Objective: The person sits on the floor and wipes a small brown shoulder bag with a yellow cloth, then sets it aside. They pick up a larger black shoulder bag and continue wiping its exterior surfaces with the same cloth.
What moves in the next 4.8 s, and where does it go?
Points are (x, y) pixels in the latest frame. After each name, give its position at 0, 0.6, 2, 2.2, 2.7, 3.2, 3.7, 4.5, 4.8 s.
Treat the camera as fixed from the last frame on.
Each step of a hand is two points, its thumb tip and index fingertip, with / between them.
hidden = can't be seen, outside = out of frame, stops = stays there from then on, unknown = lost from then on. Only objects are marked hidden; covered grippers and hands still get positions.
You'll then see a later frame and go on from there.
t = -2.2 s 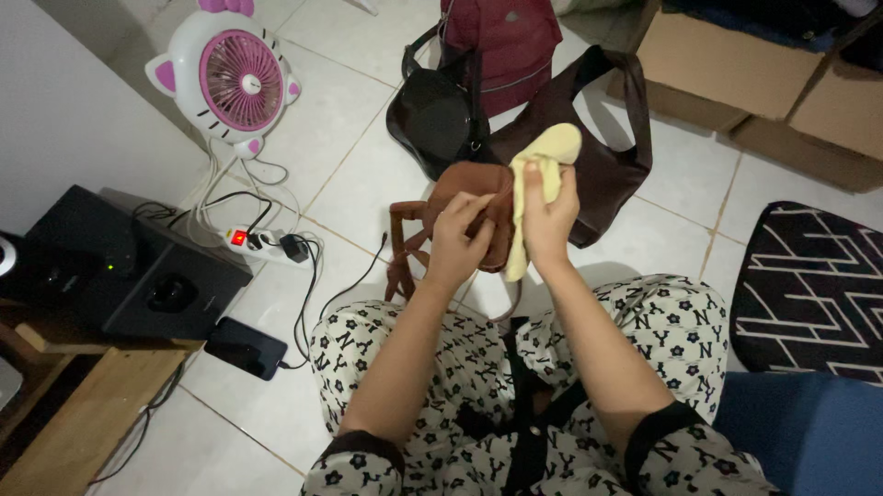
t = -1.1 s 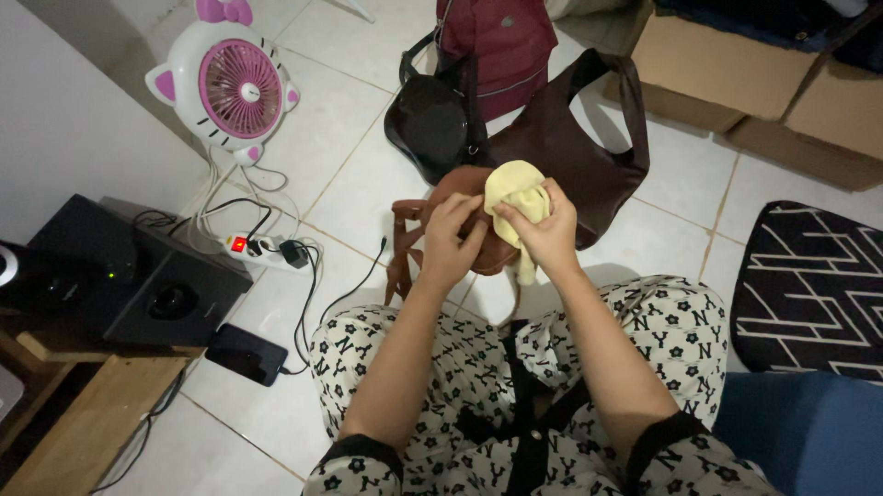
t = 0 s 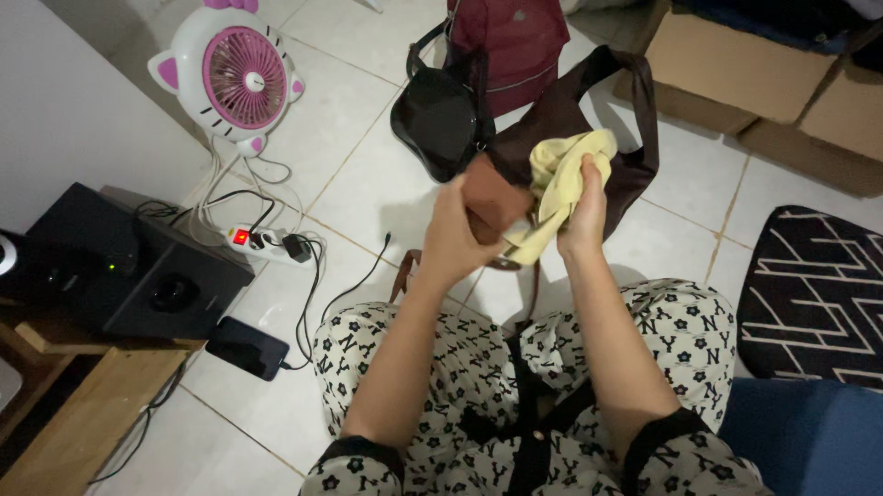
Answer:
small brown shoulder bag: (491, 198) (454, 174) (404, 154) (405, 154) (431, 154) (479, 174) (473, 270) (418, 248) (405, 248)
yellow cloth: (559, 186) (470, 213) (605, 223) (600, 228) (575, 195) (599, 139) (505, 219) (548, 225) (583, 196)
left hand: (503, 242)/(464, 173) (435, 210)/(419, 175) (365, 196)/(389, 171) (370, 200)/(389, 170) (397, 197)/(402, 172) (450, 222)/(402, 175) (493, 227)/(482, 174) (432, 186)/(430, 176) (398, 180)/(390, 168)
right hand: (591, 160)/(568, 153) (474, 248)/(472, 217) (657, 202)/(633, 187) (648, 200)/(630, 187) (568, 179)/(578, 155) (598, 128)/(590, 93) (496, 218)/(483, 190) (537, 223)/(521, 198) (579, 187)/(569, 155)

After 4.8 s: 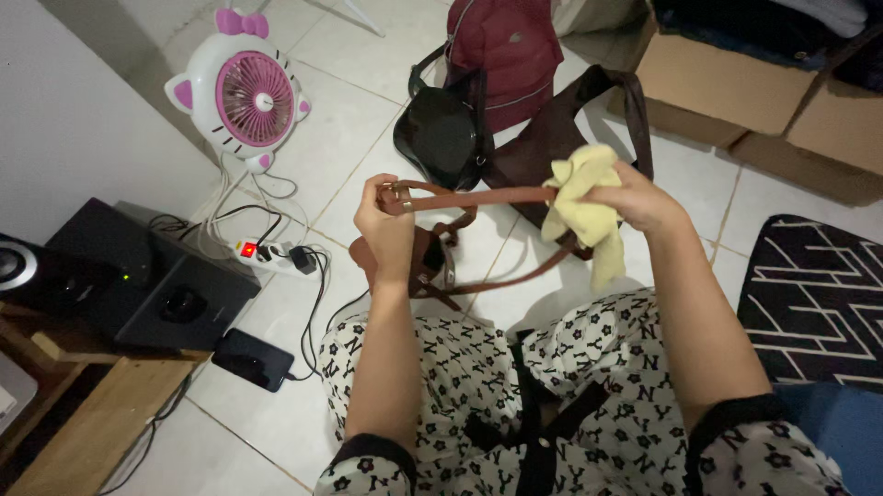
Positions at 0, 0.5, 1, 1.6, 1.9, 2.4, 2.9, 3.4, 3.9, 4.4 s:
small brown shoulder bag: (411, 256) (437, 255) (431, 248) (433, 290) (453, 284) (445, 272) (447, 280) (456, 276) (496, 297) (495, 307)
yellow cloth: (585, 204) (592, 158) (631, 63) (561, 210) (551, 210) (601, 216) (625, 208) (595, 193) (625, 194) (580, 230)
left hand: (404, 191)/(396, 179) (413, 183)/(414, 175) (439, 164)/(443, 161) (499, 182)/(492, 204) (511, 183)/(505, 202) (400, 133)/(408, 159) (486, 167)/(465, 201) (461, 94)/(454, 142) (301, 80)/(310, 114) (516, 211)/(524, 210)
right hand: (580, 195)/(570, 165) (591, 159)/(567, 122) (628, 69)/outside (548, 210)/(523, 175) (535, 212)/(524, 179) (600, 220)/(585, 184) (622, 205)/(605, 169) (591, 193)/(575, 157) (625, 189)/(607, 160) (578, 230)/(559, 186)

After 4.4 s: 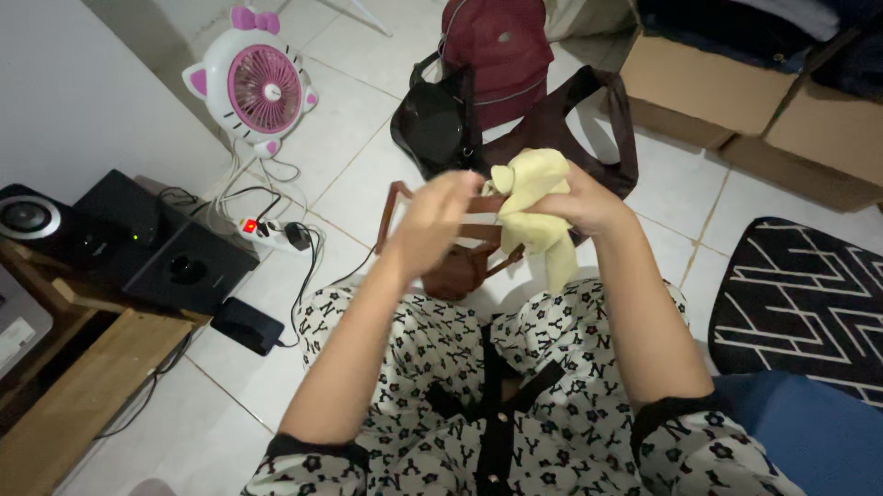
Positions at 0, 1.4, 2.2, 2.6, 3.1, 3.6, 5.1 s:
small brown shoulder bag: (453, 270) (424, 246) (430, 267) (442, 269) (437, 270) (433, 263) (447, 275)
yellow cloth: (535, 207) (531, 183) (528, 196) (533, 211) (496, 201) (516, 215) (486, 250)
left hand: (468, 178)/(481, 183) (488, 214)/(482, 207) (491, 227)/(491, 218) (453, 202)/(477, 214) (475, 219)/(486, 226) (473, 209)/(484, 214) (473, 146)/(480, 162)
right hand: (533, 206)/(518, 166) (561, 144)/(543, 138) (529, 161)/(540, 139) (570, 177)/(551, 161) (477, 191)/(491, 173) (566, 171)/(530, 165) (479, 253)/(485, 226)

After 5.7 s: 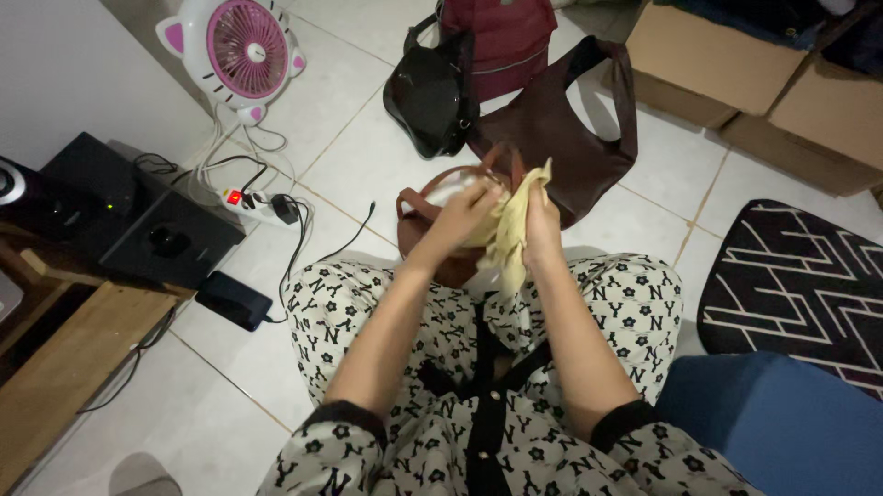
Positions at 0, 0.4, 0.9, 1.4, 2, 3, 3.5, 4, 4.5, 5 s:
small brown shoulder bag: (436, 245) (431, 230) (460, 239) (443, 190) (478, 156) (471, 188) (462, 192) (466, 173) (480, 160) (460, 167)
yellow cloth: (513, 225) (503, 212) (538, 194) (603, 209) (532, 186) (567, 160) (511, 166) (538, 169) (492, 200) (494, 178)
left hand: (498, 188)/(496, 184) (494, 214)/(491, 194) (453, 261)/(452, 202) (452, 173)/(425, 154) (468, 106)/(449, 123) (442, 160)/(457, 152) (444, 157)/(437, 134) (444, 166)/(428, 140) (451, 170)/(445, 149) (442, 156)/(424, 150)
right hand: (537, 182)/(517, 183) (504, 198)/(500, 183) (579, 149)/(553, 147) (666, 170)/(641, 163) (555, 160)/(545, 144) (607, 132)/(582, 121) (488, 197)/(488, 184) (539, 183)/(537, 145) (489, 200)/(500, 177) (502, 192)/(505, 150)

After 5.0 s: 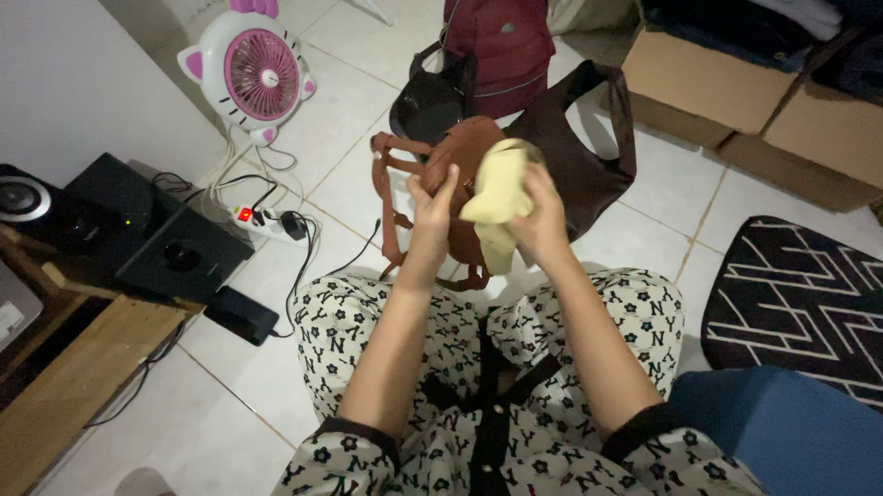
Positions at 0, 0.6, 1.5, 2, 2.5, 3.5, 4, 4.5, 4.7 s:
small brown shoulder bag: (466, 186) (471, 189) (464, 205) (460, 181) (499, 185) (357, 112) (333, 145) (346, 167) (346, 167)
yellow cloth: (498, 196) (486, 205) (503, 179) (567, 200) (537, 236) (535, 213) (546, 201) stops
left hand: (449, 175)/(433, 170) (463, 182)/(449, 164) (459, 184)/(448, 168) (430, 155)/(433, 149) (418, 165)/(417, 152) (353, 152)/(277, 152) (346, 166)/(288, 171) (410, 182)/(394, 191) (460, 151)/(445, 147)
right hand: (506, 208)/(509, 169) (482, 207)/(483, 187) (503, 211)/(502, 181) (602, 181)/(572, 167) (539, 199)/(537, 177) (552, 174)/(537, 178) (575, 169)/(558, 170) stops

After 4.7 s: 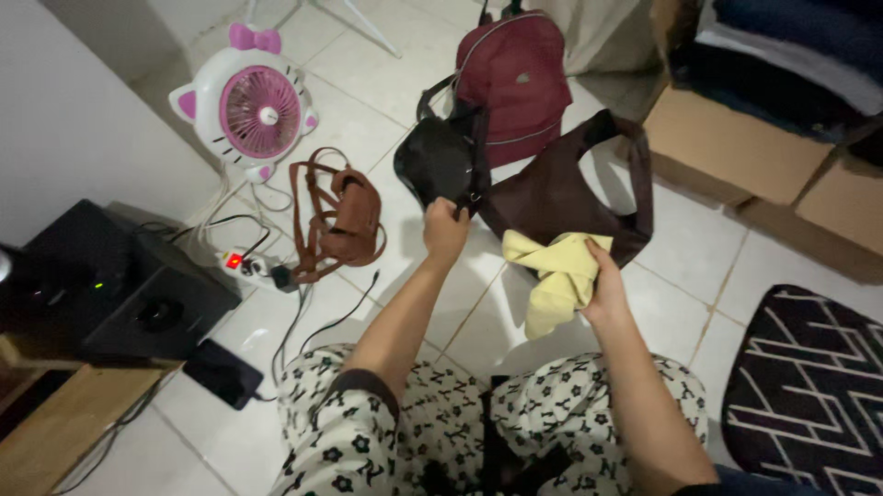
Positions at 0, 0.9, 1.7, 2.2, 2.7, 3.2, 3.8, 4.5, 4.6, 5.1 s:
yellow cloth: (555, 274) (553, 277) (557, 284) (563, 287) (552, 282) (530, 201) (450, 332) (421, 324) (421, 343) (568, 203)
black shoulder bag: (440, 161) (400, 172) (417, 268) (433, 265) (435, 252) (468, 320) (489, 293) (475, 307) (461, 301) (459, 376)
left hand: (465, 209)/(448, 204) (390, 200)/(386, 198) (365, 234)/(364, 232) (379, 235)/(383, 228) (412, 243)/(389, 238) (438, 260)/(434, 247) (405, 301)/(402, 277) (416, 296)/(408, 266) (404, 290)/(402, 266) (405, 295)/(408, 279)
right hand: (589, 242)/(569, 239) (585, 245)/(563, 244) (597, 267)/(578, 253) (598, 270)/(579, 258) (570, 272)/(560, 256) (519, 245)/(542, 222) (436, 365)/(435, 333) (442, 380)/(432, 335) (446, 377)/(434, 354) (541, 229)/(580, 191)

